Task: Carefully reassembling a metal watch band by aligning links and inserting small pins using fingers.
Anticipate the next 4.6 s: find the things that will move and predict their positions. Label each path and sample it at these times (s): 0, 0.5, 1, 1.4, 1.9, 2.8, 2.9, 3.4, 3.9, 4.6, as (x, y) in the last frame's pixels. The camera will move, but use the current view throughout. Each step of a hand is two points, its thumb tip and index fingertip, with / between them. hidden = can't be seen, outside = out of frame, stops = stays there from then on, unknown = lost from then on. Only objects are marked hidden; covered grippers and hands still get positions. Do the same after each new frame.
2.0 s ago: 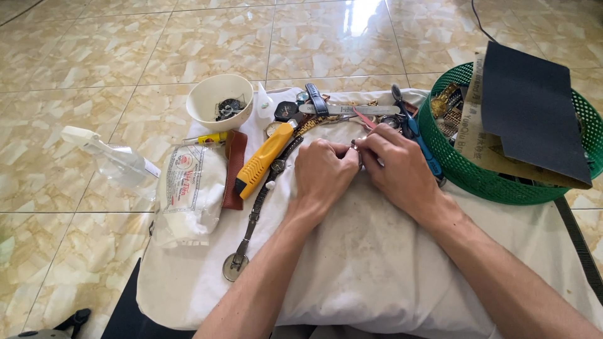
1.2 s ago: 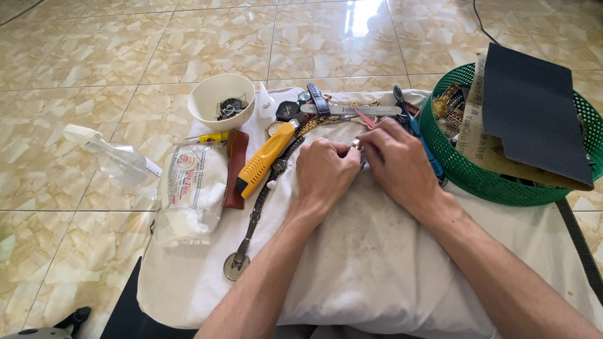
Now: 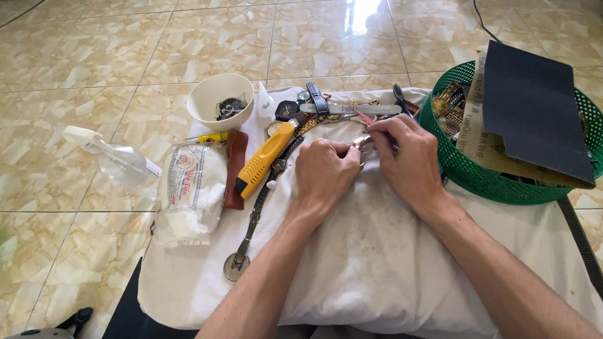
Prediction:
right hand: (374, 134)/(367, 132) (366, 146)/(363, 142) (364, 145)/(357, 137) (365, 147)/(358, 141) (366, 147)/(365, 145) (363, 149)/(360, 141) (363, 148)/(362, 142) (364, 149)/(359, 142) (364, 150)/(362, 147) (362, 151)/(359, 151)

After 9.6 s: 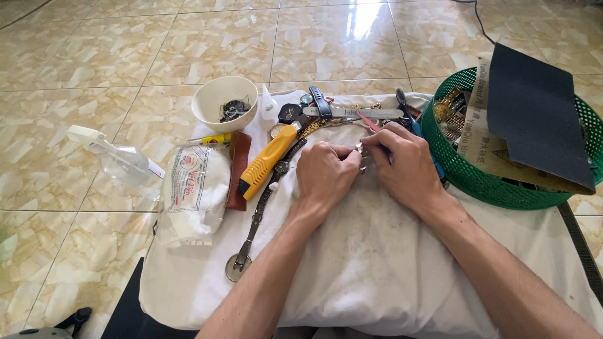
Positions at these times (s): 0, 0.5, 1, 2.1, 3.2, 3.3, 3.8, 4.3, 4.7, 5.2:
left hand: (355, 156)/(360, 150) (354, 147)/(356, 135) (360, 158)/(362, 149) stops
right hand: (373, 148)/(364, 147) (384, 135)/(377, 130) (372, 144)/(365, 138) (368, 144)/(363, 137) (366, 147)/(354, 142) (368, 142)/(357, 135) stops

